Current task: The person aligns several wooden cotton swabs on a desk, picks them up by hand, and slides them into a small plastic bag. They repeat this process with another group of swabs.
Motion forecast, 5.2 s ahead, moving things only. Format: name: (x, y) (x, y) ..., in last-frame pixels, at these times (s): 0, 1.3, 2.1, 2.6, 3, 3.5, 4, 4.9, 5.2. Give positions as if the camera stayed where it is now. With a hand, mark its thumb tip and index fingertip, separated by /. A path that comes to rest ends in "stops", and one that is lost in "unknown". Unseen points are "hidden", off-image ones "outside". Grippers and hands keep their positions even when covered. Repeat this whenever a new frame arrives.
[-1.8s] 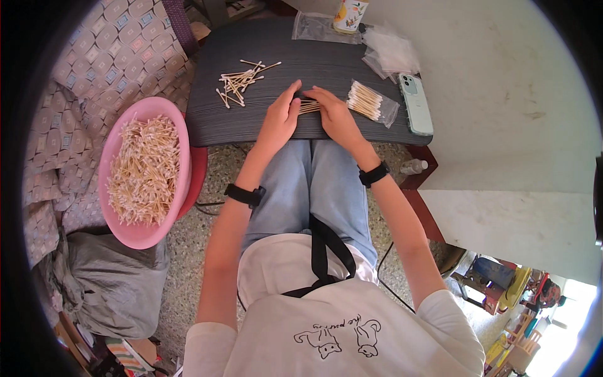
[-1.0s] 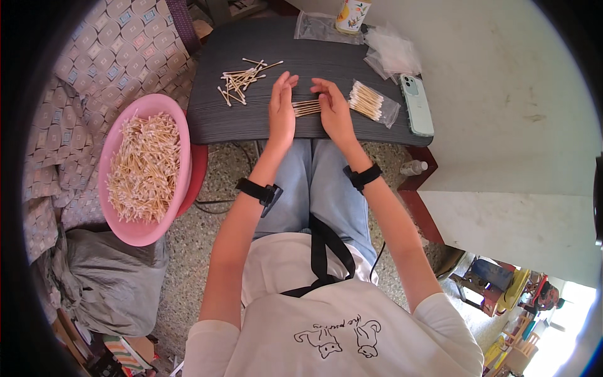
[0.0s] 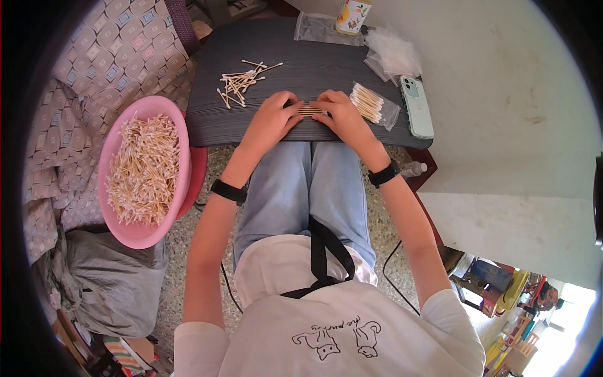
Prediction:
small bundle of wooden cotton swabs: (308, 110) (310, 110) (312, 114) (334, 147) (354, 158) (404, 124) (380, 128) (376, 119) (376, 119)
small clear plastic bag of swabs: (373, 106) (373, 106) (373, 106) (373, 106) (373, 106) (373, 106) (364, 105) stops
left hand: (300, 116)/(305, 99) (297, 113)/(299, 106) (298, 116)/(297, 109) (324, 144)/(331, 143) (345, 160)/(349, 157) (358, 140)/(363, 134) (369, 134)/(366, 126) (372, 129)/(375, 107) (371, 127)/(375, 107)
right hand: (316, 116)/(310, 101) (321, 115)/(321, 113) (327, 120)/(325, 117) (343, 157)/(342, 147) (361, 169)/(358, 158) (408, 132)/(409, 134) (387, 136)/(387, 138) (378, 117)/(385, 106) (377, 122)/(384, 112)

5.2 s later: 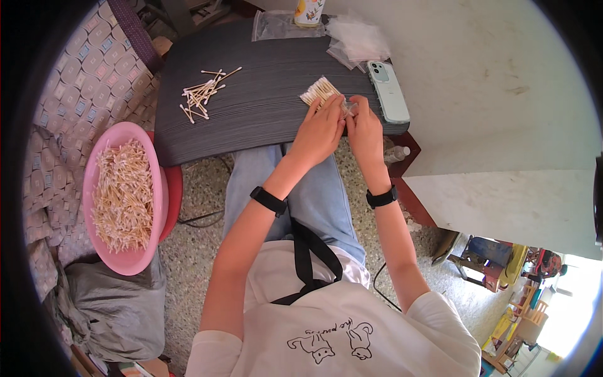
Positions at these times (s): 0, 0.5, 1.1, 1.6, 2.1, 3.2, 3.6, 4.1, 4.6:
small clear plastic bag of swabs: (327, 97) (326, 97) (326, 97) (326, 98) (329, 99) (341, 99) stops
loose pile of cotton swabs: (203, 92) (203, 92) (203, 92) (203, 92) (203, 92) (203, 92) (205, 91) (209, 97) (230, 99)
left hand: (341, 119)/(342, 97) (341, 119)/(342, 97) (340, 118)/(335, 117) (342, 122)/(340, 107) (343, 127)/(346, 102) (298, 122)/(292, 91) (212, 112)/(198, 93) (214, 110)/(198, 94) (233, 114)/(223, 95)
right hand: (348, 113)/(353, 101) (348, 121)/(352, 121) (347, 111)/(351, 105) (349, 109)/(353, 105) (352, 112)/(356, 106) (377, 96)/(365, 78) (242, 102)/(230, 89) (227, 94)/(226, 93) (262, 97)/(260, 95)

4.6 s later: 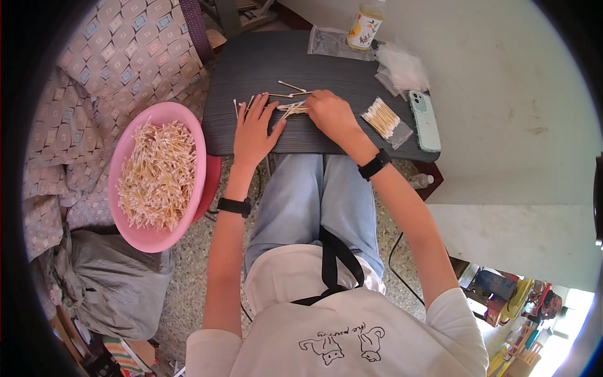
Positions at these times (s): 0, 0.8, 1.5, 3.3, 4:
small bundle of wooden cotton swabs: (296, 109) (303, 124) (308, 125) (312, 132) (308, 133)
left hand: (283, 119)/(275, 99) (296, 142)/(295, 115) (295, 150)/(300, 129) (310, 144)/(302, 119) (290, 145)/(282, 120)
right hand: (312, 108)/(310, 106) (321, 134)/(310, 114) (323, 127)/(320, 125) (325, 144)/(324, 124) (325, 148)/(330, 121)

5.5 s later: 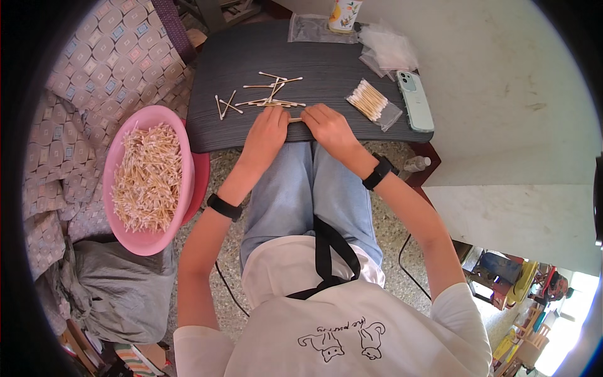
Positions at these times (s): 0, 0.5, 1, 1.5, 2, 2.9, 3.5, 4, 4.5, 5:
small bundle of wooden cotton swabs: (295, 120) (311, 140) (335, 158) (365, 168) (402, 131) (381, 125) (378, 122) (379, 123) (373, 121) hidden
left hand: (282, 125)/(285, 117) (298, 148)/(309, 132) (326, 157)/(332, 155) (358, 168)/(358, 169) (360, 150)/(363, 146) (372, 132)/(372, 115) (373, 134)/(378, 108) (371, 132)/(377, 110) (370, 132)/(376, 109) (370, 132)/(363, 131)
right hand: (309, 127)/(304, 118) (322, 141)/(316, 141) (346, 163)/(341, 154) (370, 174)/(367, 169) (407, 140)/(405, 141) (387, 132)/(384, 133) (380, 119)/(389, 111) (379, 134)/(388, 114) (379, 124)/(382, 115) (379, 122)/(383, 118)

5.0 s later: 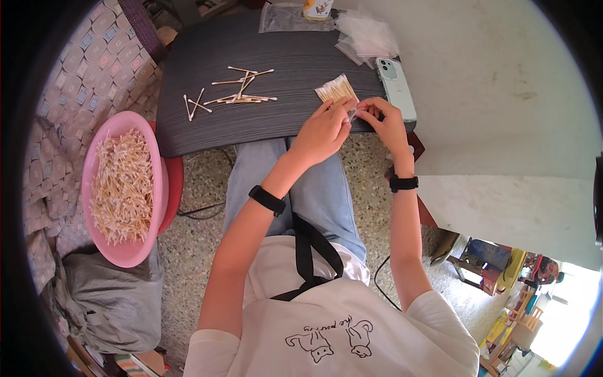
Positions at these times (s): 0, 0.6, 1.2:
left hand: (349, 123)/(341, 123) (354, 131)/(351, 114) (356, 136)/(358, 102)

